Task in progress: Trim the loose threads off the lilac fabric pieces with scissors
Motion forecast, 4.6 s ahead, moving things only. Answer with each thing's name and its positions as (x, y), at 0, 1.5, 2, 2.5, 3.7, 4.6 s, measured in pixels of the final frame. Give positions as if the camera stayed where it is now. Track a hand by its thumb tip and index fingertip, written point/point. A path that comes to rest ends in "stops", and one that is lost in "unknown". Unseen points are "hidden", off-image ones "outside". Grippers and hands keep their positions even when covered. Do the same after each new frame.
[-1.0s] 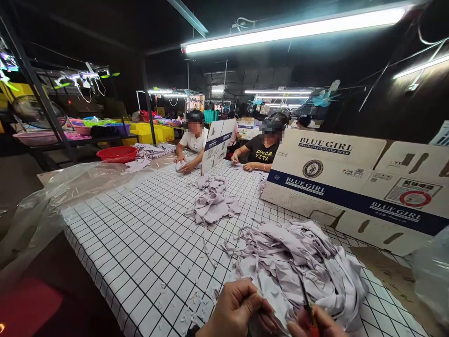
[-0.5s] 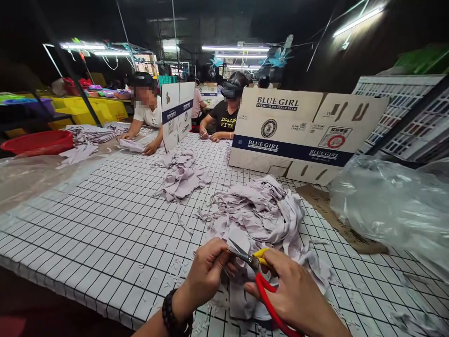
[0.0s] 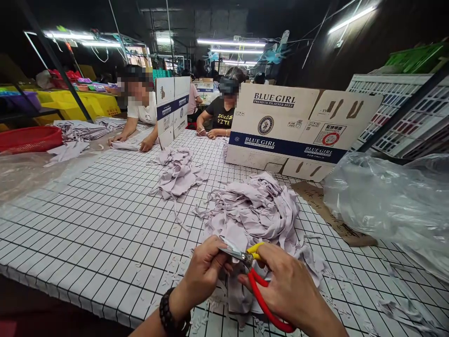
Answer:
red and yellow handled scissors: (249, 259) hidden hidden (225, 211) (258, 219) (231, 249)
lilac fabric piece with straps: (239, 284) hidden (168, 229) (186, 242) (189, 221) (192, 230)

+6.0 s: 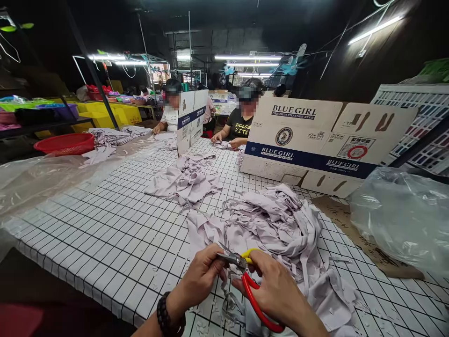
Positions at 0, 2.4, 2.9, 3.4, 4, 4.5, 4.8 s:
red and yellow handled scissors: (243, 266) hidden hidden hidden (217, 268) (207, 255) (206, 252)
lilac fabric piece with straps: (207, 234) (155, 203) (163, 245) stops
left hand: (226, 257)/(228, 269) (154, 228)/(152, 230) (157, 268)/(158, 273) (172, 248)/(169, 257) (177, 257)/(180, 256) (172, 248)/(176, 252) (173, 244)/(177, 252)

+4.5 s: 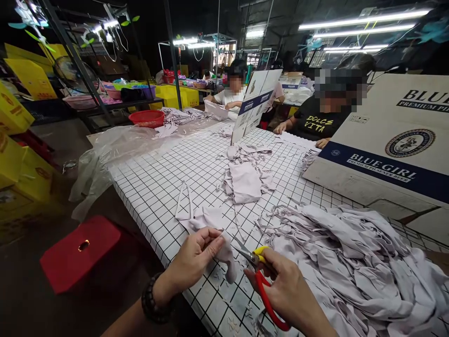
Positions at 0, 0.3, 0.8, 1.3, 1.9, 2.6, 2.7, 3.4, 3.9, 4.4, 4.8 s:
red and yellow handled scissors: (255, 261) (254, 257) (263, 249) (259, 248) (253, 250) (251, 251) (250, 251) (247, 252) (251, 253) (268, 296) outside
lilac fabric piece with straps: (213, 229) (215, 229) (218, 229) (218, 230) (217, 229) (218, 229) (218, 229) (217, 229) (218, 232) (202, 182) (246, 179)
left hand: (225, 240)/(225, 243) (227, 236)/(228, 245) (228, 232)/(227, 241) (231, 233)/(228, 240) (234, 239)/(231, 243) (234, 241)/(232, 245) (234, 240)/(231, 244) (231, 240)/(230, 245) (230, 236)/(227, 243) (206, 138)/(205, 143) (266, 192)/(263, 187)
right hand: (247, 268)/(265, 276) (248, 264)/(266, 272) (258, 253)/(272, 261) (255, 251)/(265, 259) (252, 252)/(262, 261) (252, 256)/(268, 267) (252, 256)/(267, 267) (248, 258)/(263, 267) (242, 259)/(261, 264) (259, 307)/(271, 318) outside

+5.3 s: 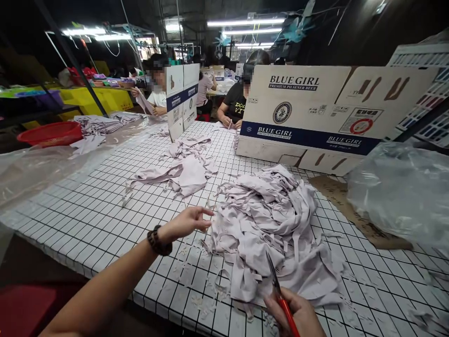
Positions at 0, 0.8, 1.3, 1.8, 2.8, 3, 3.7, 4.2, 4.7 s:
red and yellow handled scissors: (278, 291) (297, 298) (271, 263) (285, 276) (277, 221) (312, 218) (294, 259) (274, 255) (273, 257)
lilac fabric piece with straps: hidden (252, 210) (255, 240) (258, 244) (256, 243) (261, 241) (260, 246) (254, 255) (250, 257)
left hand: (213, 220)/(212, 217) (247, 220)/(243, 225) outside (252, 273)/(247, 290) (267, 258)/(265, 263) (263, 243)/(266, 247) (256, 238)/(261, 246) (255, 241)/(255, 254) (254, 242)/(254, 254)
right hand: (257, 296)/(272, 310) (277, 294)/(282, 313) (248, 261)/(259, 264) (259, 273)/(270, 274) (259, 223)/(270, 226) (278, 220)/(287, 224) (271, 264)/(290, 267) (266, 270)/(285, 272) (268, 267)/(286, 276)

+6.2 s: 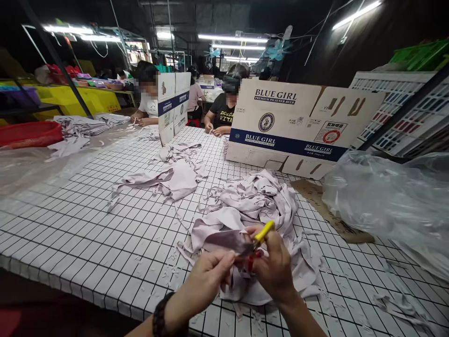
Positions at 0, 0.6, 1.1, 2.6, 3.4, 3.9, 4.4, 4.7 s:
red and yellow handled scissors: (254, 246) (234, 300) (246, 242) (242, 251) (243, 253) (262, 246) (272, 253) (279, 255)
lilac fabric piece with straps: (219, 236) (219, 237) (213, 236) (210, 234) (210, 232) (226, 240) (189, 193) (177, 177)
left hand: (233, 252)/(239, 274) (242, 246)/(245, 262) (232, 246)/(238, 252) (224, 244)/(225, 261) (224, 244)/(229, 257) (212, 222)/(217, 232) unknown
right hand: (248, 241)/(249, 237) (250, 286)/(237, 285) (232, 244)/(238, 242) (235, 267)/(251, 263) (238, 263)/(256, 266) (246, 257)/(260, 259) (259, 261)/(271, 264) (263, 258)/(273, 261)

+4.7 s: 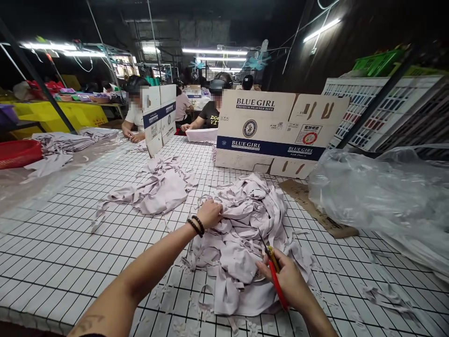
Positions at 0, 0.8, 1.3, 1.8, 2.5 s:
red and yellow handled scissors: (270, 258) (238, 224) (280, 213) (224, 212) (258, 266)
lilac fabric piece with straps: (230, 208) (224, 215) (243, 239) (230, 260) (234, 257)
left hand: (226, 216)/(225, 211) (204, 214)/(216, 209) (215, 247)/(210, 250) (216, 274)/(220, 289) (238, 299)/(244, 300)
right hand: (255, 263)/(266, 265) (234, 231)/(234, 229) (269, 225)/(270, 218) (223, 223)/(223, 217) (247, 278)/(248, 270)

